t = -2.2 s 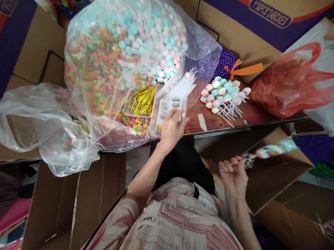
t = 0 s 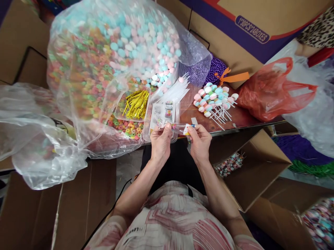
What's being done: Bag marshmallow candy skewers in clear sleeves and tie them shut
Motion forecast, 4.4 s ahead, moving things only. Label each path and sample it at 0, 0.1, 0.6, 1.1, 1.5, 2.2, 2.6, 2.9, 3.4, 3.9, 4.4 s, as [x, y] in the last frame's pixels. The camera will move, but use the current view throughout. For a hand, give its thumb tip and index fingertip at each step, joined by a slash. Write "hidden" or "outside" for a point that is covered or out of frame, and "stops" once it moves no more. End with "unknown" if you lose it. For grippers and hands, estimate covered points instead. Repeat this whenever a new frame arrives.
clear sleeve with colorful print: [178, 129] [180, 129] [175, 122] [167, 117] [164, 120] [163, 121] [164, 122] [162, 122] stops
pastel marshmallow skewer: hidden hidden [206, 107] [200, 106] [195, 127] [192, 130] [192, 130] [191, 132] [191, 131] [191, 130] [187, 131]
left hand: [173, 121]/[167, 128] [174, 120]/[169, 128] [167, 112]/[164, 123] [156, 111]/[158, 119] [155, 112]/[156, 120] [154, 112]/[155, 118] [155, 112]/[155, 120] [153, 112]/[154, 117] [151, 112]/[155, 116] [151, 113]/[155, 116] [149, 113]/[150, 119]
right hand: [188, 125]/[190, 133] [192, 123]/[192, 135] [205, 111]/[203, 115] [209, 118]/[207, 120] [209, 135]/[206, 138] [206, 138]/[204, 140] [206, 139]/[203, 142] [205, 140]/[203, 145] [206, 140]/[204, 144] [205, 139]/[203, 144] [201, 141]/[199, 144]

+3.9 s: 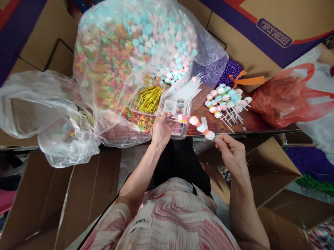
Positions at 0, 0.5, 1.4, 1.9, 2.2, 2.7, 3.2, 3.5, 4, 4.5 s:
pastel marshmallow skewer: [202, 128] [198, 129] [195, 134] [196, 131] [196, 132] [200, 130] [202, 131] [199, 131] [195, 133] [193, 129]
left hand: [163, 109]/[167, 112] [163, 108]/[163, 114] [164, 108]/[166, 114] [163, 108]/[164, 114] [164, 107]/[165, 114] [166, 107]/[164, 114] [166, 108]/[165, 114] [167, 108]/[166, 114] [175, 111]/[173, 113] [179, 113]/[178, 117]
right hand: [216, 138]/[212, 143] [212, 140]/[210, 143] [208, 145]/[205, 146] [208, 143]/[206, 146] [208, 143]/[206, 145] [211, 141]/[210, 144] [211, 144]/[210, 145] [209, 143]/[208, 145] [207, 143]/[205, 145] [205, 141]/[201, 142]

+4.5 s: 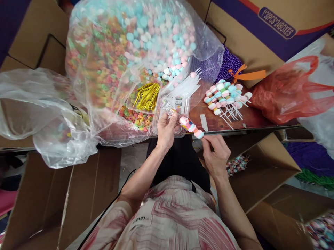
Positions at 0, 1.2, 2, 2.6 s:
clear sleeve with colorful print: [177, 117] [179, 117] [181, 119] [184, 118]
pastel marshmallow skewer: [192, 127] [187, 128] [187, 125] [186, 122]
left hand: [177, 111]/[175, 115] [182, 112]/[180, 112] [188, 113]/[186, 118] [191, 119]/[190, 121]
right hand: [204, 138]/[200, 139] [197, 139]/[196, 145] [197, 136]/[196, 141] [190, 128]/[192, 137]

